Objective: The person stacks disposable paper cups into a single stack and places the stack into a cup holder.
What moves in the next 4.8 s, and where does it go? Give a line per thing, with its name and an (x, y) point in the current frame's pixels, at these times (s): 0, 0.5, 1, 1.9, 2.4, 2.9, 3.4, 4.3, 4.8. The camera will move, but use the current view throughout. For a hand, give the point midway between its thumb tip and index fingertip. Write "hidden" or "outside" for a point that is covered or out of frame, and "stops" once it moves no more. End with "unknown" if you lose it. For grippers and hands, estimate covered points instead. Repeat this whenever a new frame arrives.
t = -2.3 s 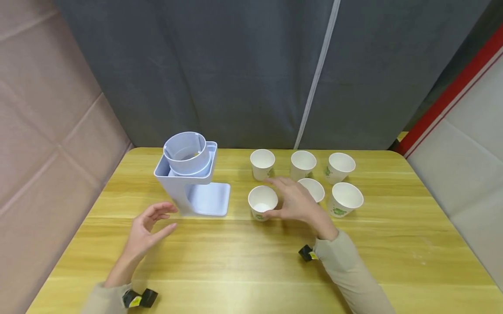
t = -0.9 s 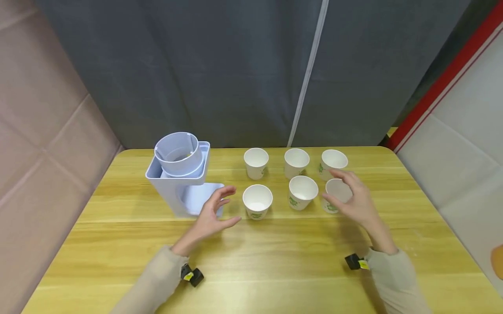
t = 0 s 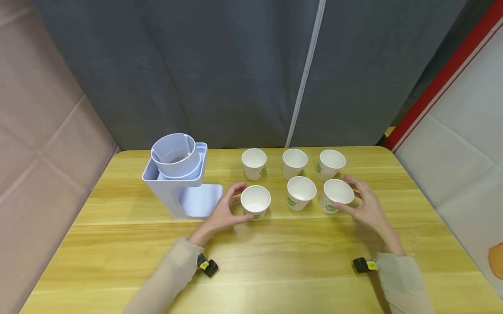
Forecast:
white paper cup with green logo: (255, 201) (256, 201) (256, 202) (256, 202) (256, 203) (255, 202) (254, 205) (254, 212) (255, 209)
white paper cup with green logo: (337, 195) (337, 195) (337, 195) (344, 185) (320, 178) (278, 179) (261, 184) (254, 196) (256, 199)
right hand: (342, 192) (340, 194) (337, 196) (346, 185) (321, 177) (278, 179) (259, 184) (253, 195) (255, 197)

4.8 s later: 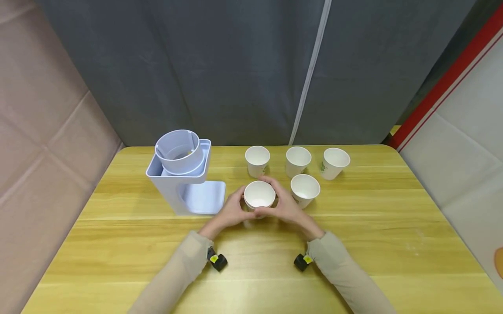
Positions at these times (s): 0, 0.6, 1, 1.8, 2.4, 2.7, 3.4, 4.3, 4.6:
right hand: (258, 195) (256, 196) (258, 195) (284, 181) (305, 178) (313, 179) (314, 187) (308, 190) (306, 189)

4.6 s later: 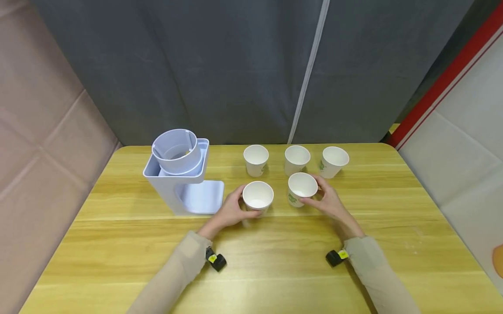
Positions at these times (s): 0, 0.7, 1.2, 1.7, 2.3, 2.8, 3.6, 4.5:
white paper cup with green logo: (258, 196) (258, 197) (258, 196) (258, 196) (257, 196) (257, 196) (257, 198) (257, 206)
white paper cup with green logo: (302, 188) (296, 187) (297, 186) (303, 182) (310, 176) (301, 171) (269, 172) (258, 188)
right hand: (305, 188) (297, 187) (297, 186) (304, 181) (310, 176) (302, 171) (268, 174) (257, 189)

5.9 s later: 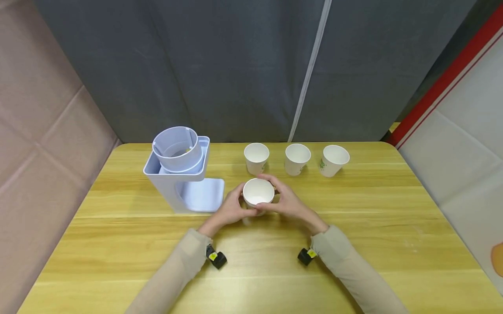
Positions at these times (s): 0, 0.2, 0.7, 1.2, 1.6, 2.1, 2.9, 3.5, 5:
right hand: (257, 192) (258, 192) (266, 182) (295, 162) (317, 153) (338, 145) (344, 147) (339, 153) (334, 154)

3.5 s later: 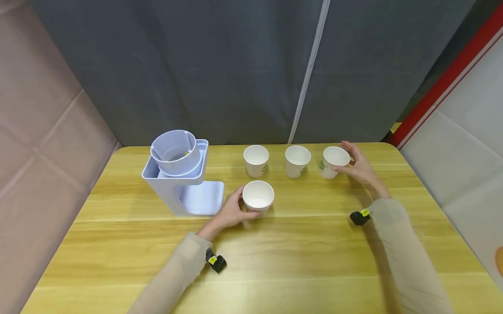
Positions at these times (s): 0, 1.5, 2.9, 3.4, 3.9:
white paper cup with green logo: (334, 161) (332, 161) (336, 150) (320, 154) hidden
right hand: (340, 154) (335, 156) (337, 146) (321, 150) unknown

